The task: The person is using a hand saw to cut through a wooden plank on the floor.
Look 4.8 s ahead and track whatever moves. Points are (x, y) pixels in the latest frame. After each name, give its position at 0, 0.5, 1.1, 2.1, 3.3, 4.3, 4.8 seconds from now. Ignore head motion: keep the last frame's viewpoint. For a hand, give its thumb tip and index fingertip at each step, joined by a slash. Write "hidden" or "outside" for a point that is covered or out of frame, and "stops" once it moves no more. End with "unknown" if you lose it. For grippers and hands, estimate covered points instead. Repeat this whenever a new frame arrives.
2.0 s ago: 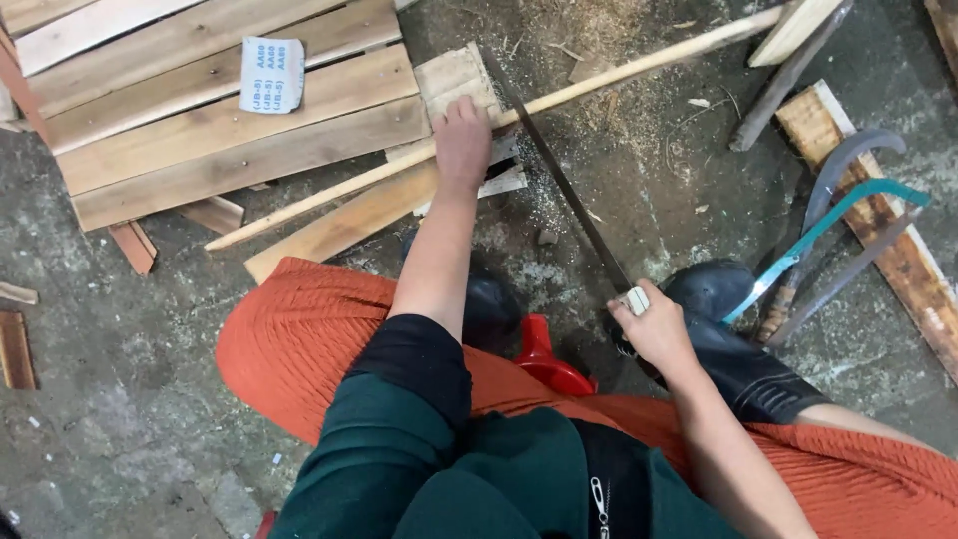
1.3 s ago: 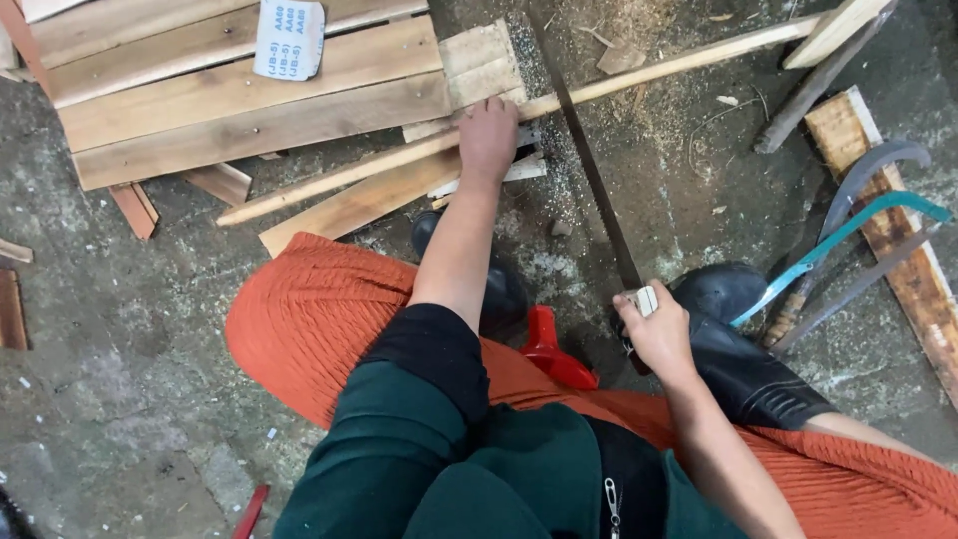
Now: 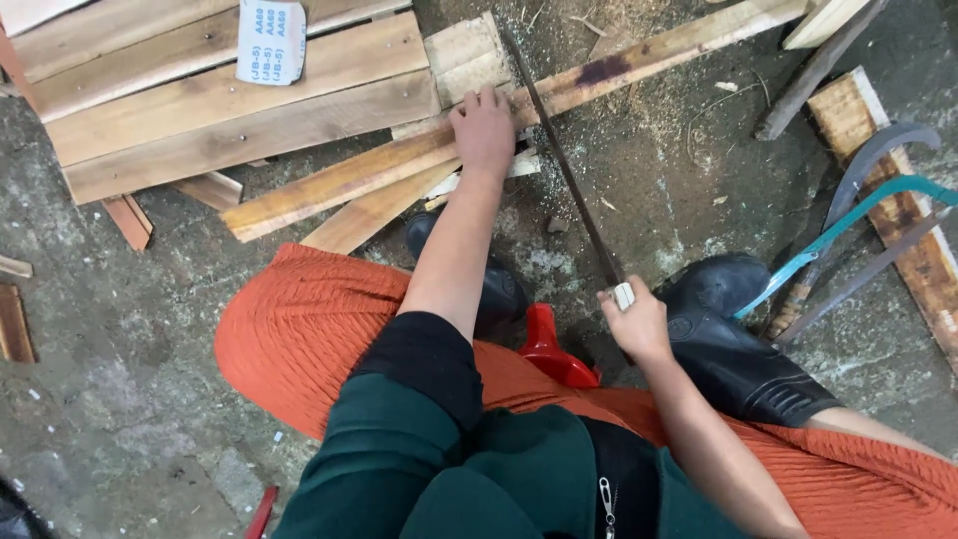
hand saw: (572, 184) (542, 136) (539, 138) (539, 126) (556, 186) (534, 112) (538, 113)
right hand: (605, 300)/(625, 284) (568, 243)/(579, 231) (568, 261)/(582, 249) (564, 233)/(582, 219) (584, 299)/(596, 282) (553, 206)/(567, 191) (553, 188)/(565, 177)

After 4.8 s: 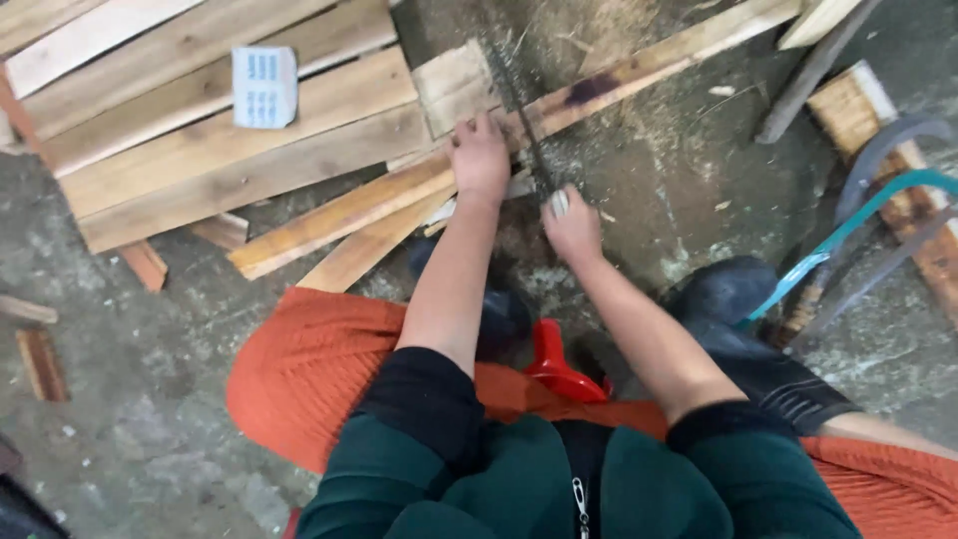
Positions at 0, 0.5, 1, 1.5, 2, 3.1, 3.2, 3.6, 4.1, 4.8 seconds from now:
hand saw: (530, 135) (519, 119) (516, 118) (519, 120) (522, 119) (547, 157) (551, 158) (545, 142) (543, 135) (544, 143)
left hand: (493, 138)/(486, 129) (486, 135)/(482, 126) (485, 144)/(482, 129) (484, 142)/(481, 125) (488, 140)/(486, 126) (550, 194)/(537, 189) (543, 172)/(532, 172) (551, 157)/(529, 156) (503, 134)/(496, 132) (515, 200)/(512, 200)
right hand: (549, 208)/(560, 196) (549, 216)/(559, 203) (544, 206)/(554, 196) (552, 209)/(561, 196) (548, 212)/(561, 194) (577, 264)/(589, 248) (582, 264)/(591, 250) (578, 267)/(591, 251) (576, 265)/(587, 249) (577, 271)/(584, 261)

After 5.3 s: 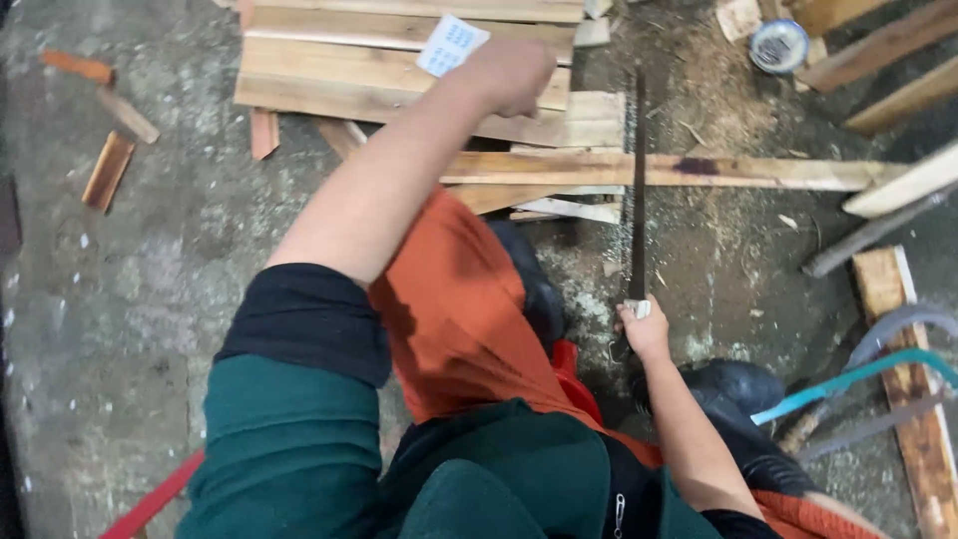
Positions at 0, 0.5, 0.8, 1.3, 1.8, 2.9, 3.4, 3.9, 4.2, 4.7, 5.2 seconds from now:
hand saw: (639, 210) (644, 197) (665, 222) (634, 199) (627, 194) (627, 170) (630, 162) stops
left hand: (528, 113)/(528, 93) (563, 378)/(559, 349) (613, 388)/(609, 364) (568, 259)/(562, 252) (622, 140)/(608, 137) (616, 132)/(606, 132) (615, 134)/(606, 131) (614, 132)/(602, 130) (614, 132)/(603, 132) (612, 136)/(600, 135) (608, 140)/(598, 137)
right hand: (613, 308)/(634, 297) (605, 303)/(627, 290) (598, 289)/(620, 282) (614, 298)/(619, 303) (623, 285)/(630, 295) (628, 251)/(627, 264) (632, 240)/(633, 254) (632, 243)/(640, 260) (636, 237)/(628, 259) (628, 227)/(628, 244) (627, 231)/(624, 248)

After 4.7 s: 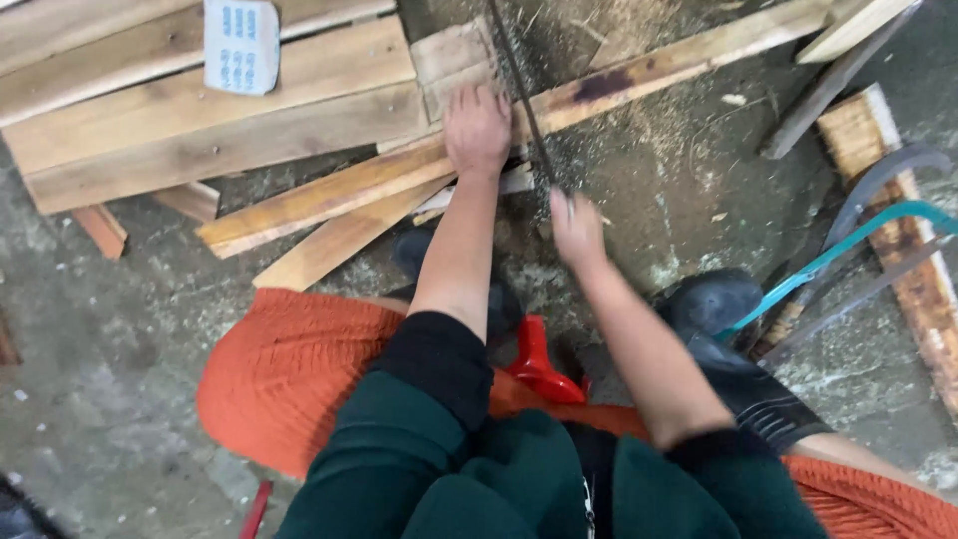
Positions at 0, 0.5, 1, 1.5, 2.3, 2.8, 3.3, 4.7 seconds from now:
hand saw: (528, 112) (526, 120) (527, 115) (521, 109) (548, 204) (545, 191) (547, 182) (519, 114)
right hand: (554, 197)/(562, 209) (553, 206)/(558, 216) (555, 211)/(574, 209) (551, 210)/(563, 216) (577, 296)/(594, 287) (577, 300)/(586, 295) (583, 290)/(597, 279) (548, 196)/(560, 196)

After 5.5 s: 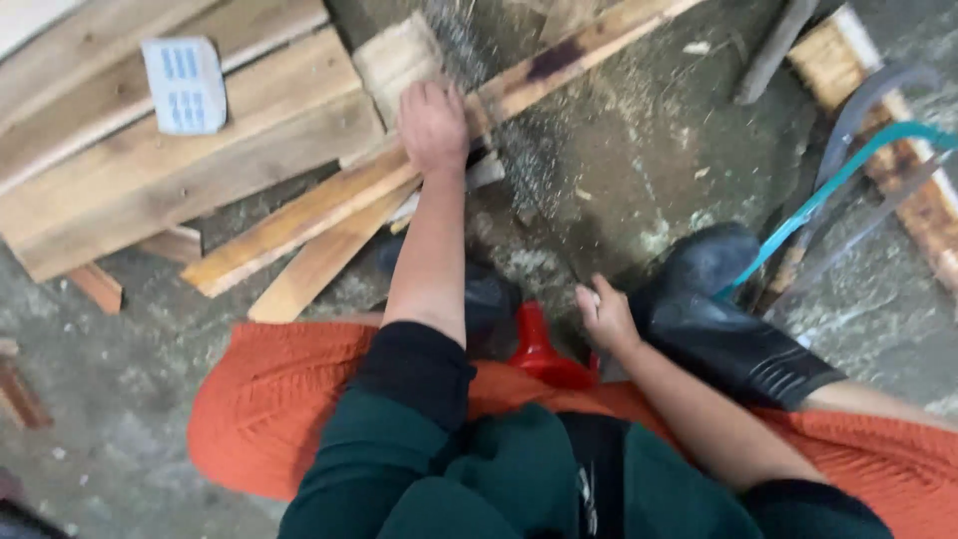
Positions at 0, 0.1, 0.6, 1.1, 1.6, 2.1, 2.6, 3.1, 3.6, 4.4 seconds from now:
hand saw: (527, 198) (517, 174) (521, 171) (529, 190) (520, 179) (508, 146) (498, 125) (486, 107) (478, 92) (522, 175)
left hand: (453, 87)/(440, 95) (449, 88)/(438, 96) (454, 90)/(441, 99) (459, 89)/(446, 106) stops
right hand: (582, 296)/(592, 282) (565, 267)/(579, 254) (571, 269)/(582, 259) (567, 284)/(582, 270) (564, 275)/(581, 263) (553, 250)/(567, 244) (536, 223)/(558, 218) (528, 202)/(537, 207) (519, 181)/(531, 188) (562, 272)/(580, 261)

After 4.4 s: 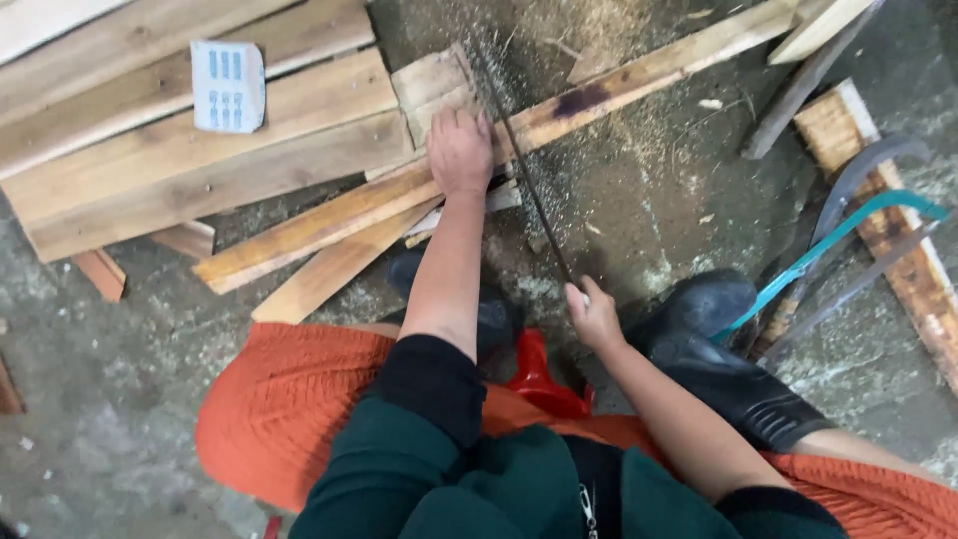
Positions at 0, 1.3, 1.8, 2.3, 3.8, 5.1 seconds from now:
hand saw: (534, 195) (674, 136) (604, 159) (562, 176) (620, 169) (599, 172)
left hand: (484, 115)/(469, 127) (495, 139)/(484, 124) (496, 152)/(486, 119) (485, 134)/(484, 141) (517, 159)/(500, 107) (504, 168)/(504, 111)
right hand: (566, 292)/(581, 283) (670, 236)/(651, 236) (630, 279)/(620, 284) (597, 282)/(594, 294) (624, 269)/(613, 271) (609, 274)/(604, 276)

